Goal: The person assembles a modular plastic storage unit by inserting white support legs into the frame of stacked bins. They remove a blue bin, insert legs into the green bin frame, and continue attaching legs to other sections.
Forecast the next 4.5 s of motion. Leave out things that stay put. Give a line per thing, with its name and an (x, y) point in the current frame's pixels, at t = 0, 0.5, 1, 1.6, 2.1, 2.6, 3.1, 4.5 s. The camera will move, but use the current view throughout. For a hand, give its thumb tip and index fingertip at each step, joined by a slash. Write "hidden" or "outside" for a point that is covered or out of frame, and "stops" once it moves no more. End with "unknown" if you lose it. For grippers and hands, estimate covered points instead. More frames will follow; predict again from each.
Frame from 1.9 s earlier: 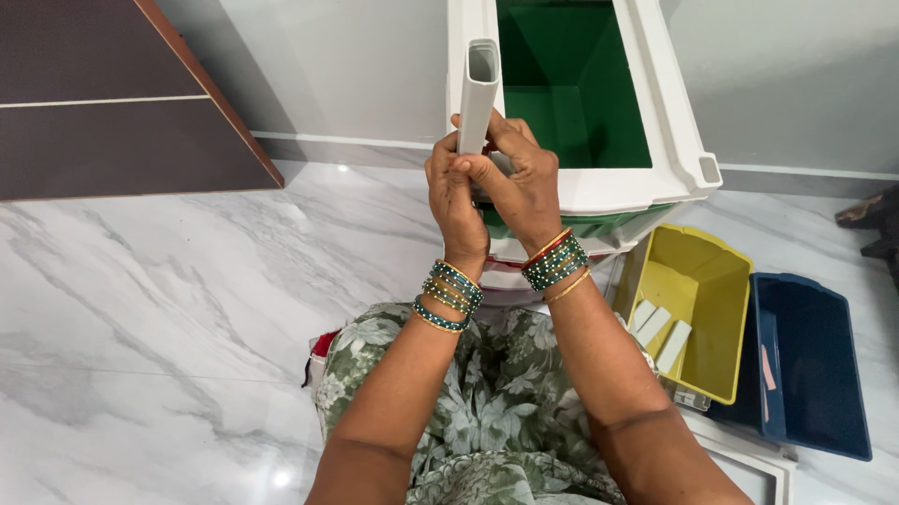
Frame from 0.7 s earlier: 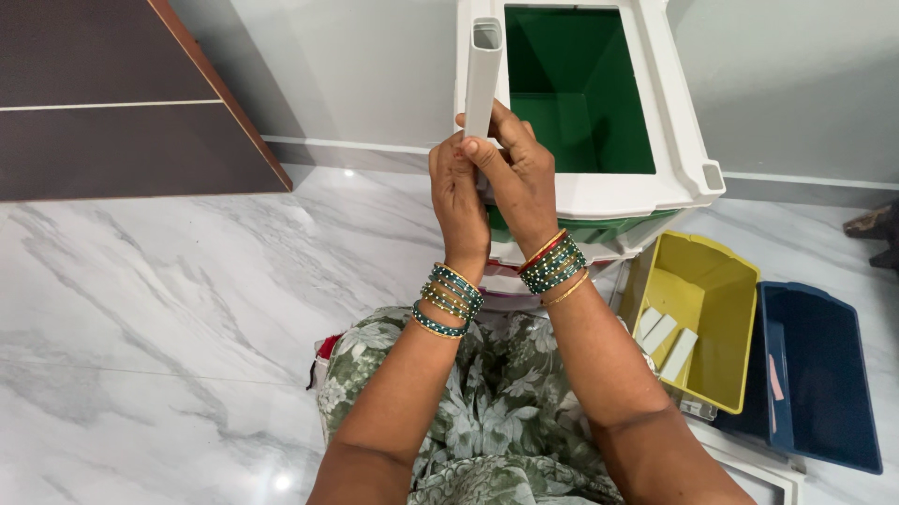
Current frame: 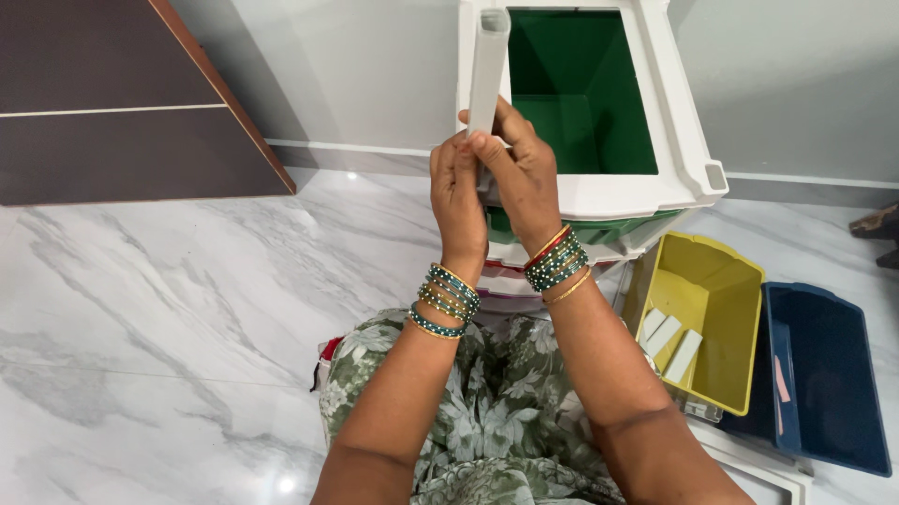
white plastic support leg: (486, 79) (499, 107) (582, 118) (747, 152) (754, 245) (664, 318) hidden hidden
stacked plastic drawer unit with white frame: (583, 125) (583, 125) (583, 125) (583, 125) (583, 125) (583, 125) (583, 125) (553, 152)
left hand: (461, 148)/(479, 135) (478, 156)/(479, 128) (552, 200)/(522, 161) (697, 217)/(680, 183) (723, 281)/(714, 260) (663, 348)/(646, 326) (657, 363)/(643, 345) (469, 131)/(449, 121)
right hand: (474, 141)/(476, 99) (484, 153)/(475, 116) (596, 153)/(544, 125) (788, 178)/(707, 152) (754, 241)/(738, 236) (653, 323)/(665, 326) (646, 332)/(651, 329) (651, 209)/(680, 182)

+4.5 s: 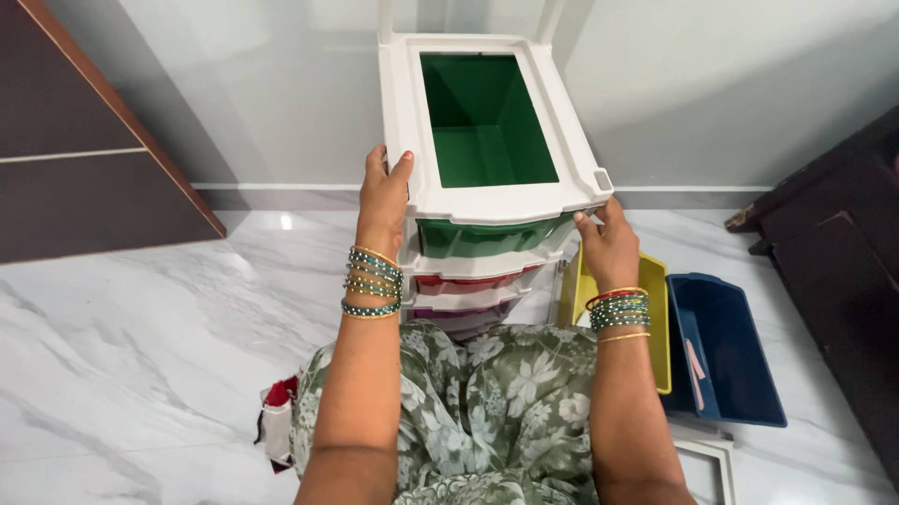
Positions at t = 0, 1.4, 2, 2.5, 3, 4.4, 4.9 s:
white plastic support leg: (386, 20) (386, 20) (386, 20) (386, 20) (386, 20) (386, 20) (580, 183)
stacked plastic drawer unit with white frame: (487, 168) (466, 161) (485, 172) (479, 165) (478, 174) (468, 187) (466, 167)
left hand: (406, 154)/(385, 146) (500, 230)/(437, 203) (326, 121)/(307, 118) (369, 122)/(337, 110) (412, 200)/(355, 189) (547, 260)/(541, 244) (559, 235)/(553, 209)
right hand: (577, 217)/(598, 192) (595, 165)/(599, 141) (499, 318)/(560, 235) (506, 276)/(539, 245) (568, 228)/(586, 197) (579, 169)/(576, 158) (605, 211)/(586, 185)

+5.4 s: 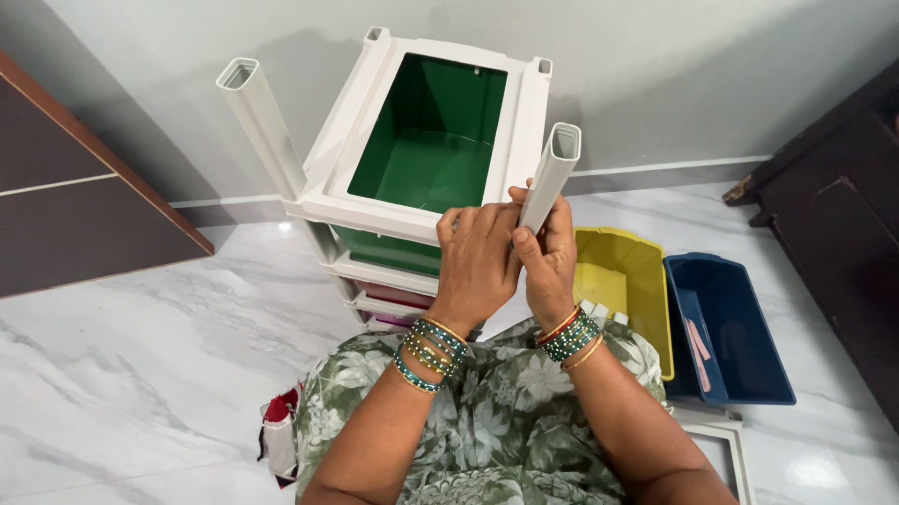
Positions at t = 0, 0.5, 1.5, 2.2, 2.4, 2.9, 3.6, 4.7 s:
white plastic support leg: (549, 180) (551, 178) (542, 186) (540, 183) (539, 171) (540, 177) (542, 160) (540, 187)
right hand: (520, 228)/(533, 184) (518, 223)/(524, 194) (509, 233)/(522, 195) (509, 229)/(520, 195) (511, 219)/(517, 191) (507, 226)/(518, 194) (512, 212)/(519, 187) (512, 231)/(519, 195)

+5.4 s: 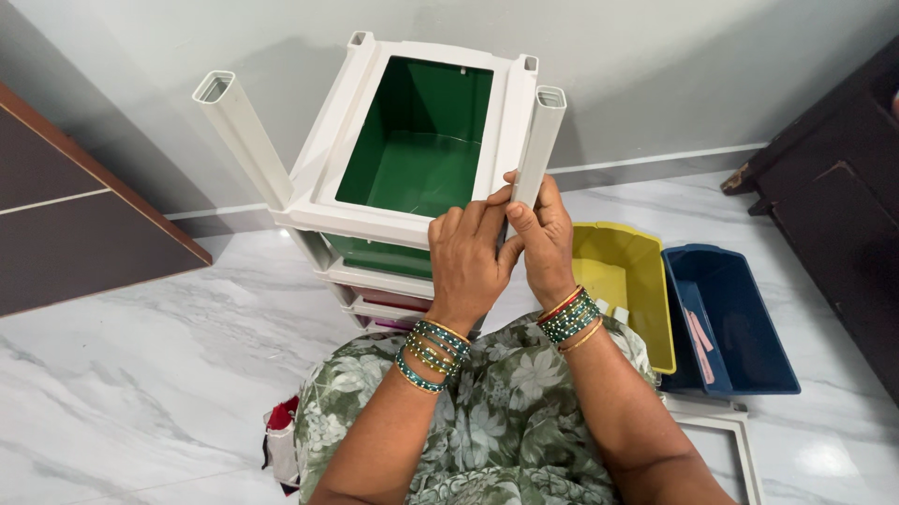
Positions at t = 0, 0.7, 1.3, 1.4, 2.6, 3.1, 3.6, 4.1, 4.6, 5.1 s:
white plastic support leg: (538, 149) (546, 160) (636, 183) (646, 176) (579, 305) (579, 297) (577, 292) hidden hidden hidden
stacked plastic drawer unit with white frame: (414, 174) (414, 174) (414, 174) (414, 174) (414, 174) (414, 174) (414, 174) (414, 174) (393, 206) (437, 183)
left hand: (526, 234)/(508, 198) (527, 231)/(505, 193) (593, 247)/(565, 202) (612, 250)/(588, 205) (584, 316)/(581, 317) (581, 324)/(576, 322) (562, 319)/(557, 317) (494, 278)/(497, 277) (262, 220)/(262, 193) (376, 233)/(330, 198)
right hand: (514, 202)/(510, 179) (519, 211)/(515, 180) (608, 228)/(584, 189) (636, 211)/(607, 184) (575, 307)/(594, 299) (564, 302)/(579, 290) (550, 296)/(559, 287) (500, 289)/(493, 248) (488, 282)/(500, 251) (541, 230)/(557, 212)

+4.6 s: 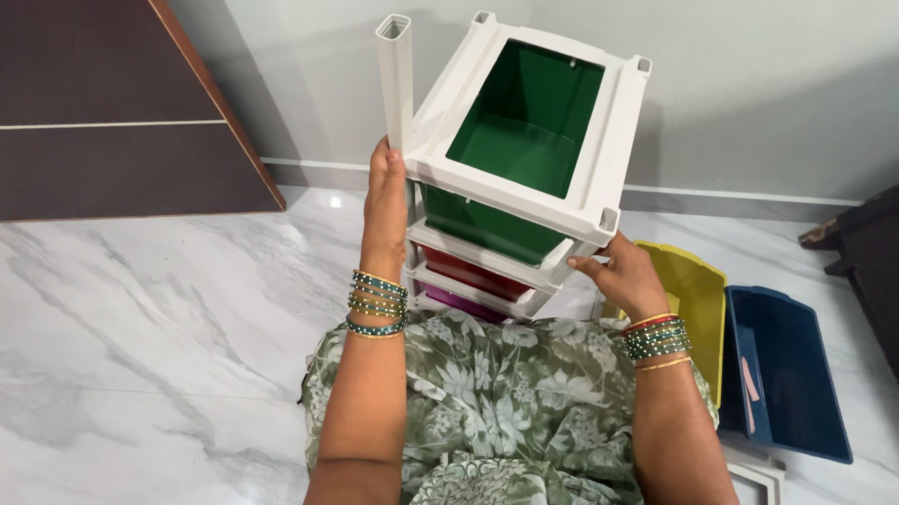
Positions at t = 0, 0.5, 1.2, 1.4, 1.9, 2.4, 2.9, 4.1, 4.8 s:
white plastic support leg: (396, 84) (396, 84) (512, 105) (514, 107) (512, 94) (511, 107) (510, 112) (514, 124) (516, 120)
stacked plastic drawer unit with white frame: (513, 166) (557, 154) (573, 145) (585, 144) stops
left hand: (395, 154)/(392, 133) (488, 189)/(451, 149) (496, 159)/(501, 145) (508, 164)/(505, 144) (497, 162)/(483, 134) (493, 172)/(484, 142) (496, 176)/(491, 153) (498, 179)/(499, 157) (500, 179)/(501, 158)
right hand: (572, 262)/(587, 237) (632, 227)/(651, 212) (555, 173)/(571, 133) (514, 154)/(525, 110) (487, 144)/(505, 108) (485, 159)/(493, 132) (488, 162)/(499, 134) (493, 178)/(496, 139) (493, 175)/(498, 141)

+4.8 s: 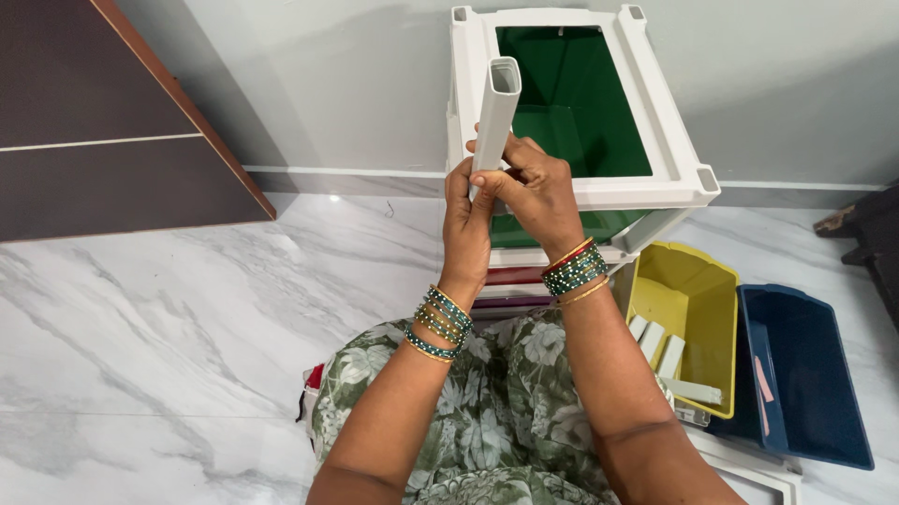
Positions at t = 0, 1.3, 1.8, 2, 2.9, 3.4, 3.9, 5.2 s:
right hand: (476, 178)/(479, 140) (472, 165)/(481, 124) (477, 178)/(479, 143) (474, 169)/(480, 131) (477, 164)/(483, 128) (474, 175)/(477, 128) (473, 174)/(473, 132) (485, 162)/(483, 121)

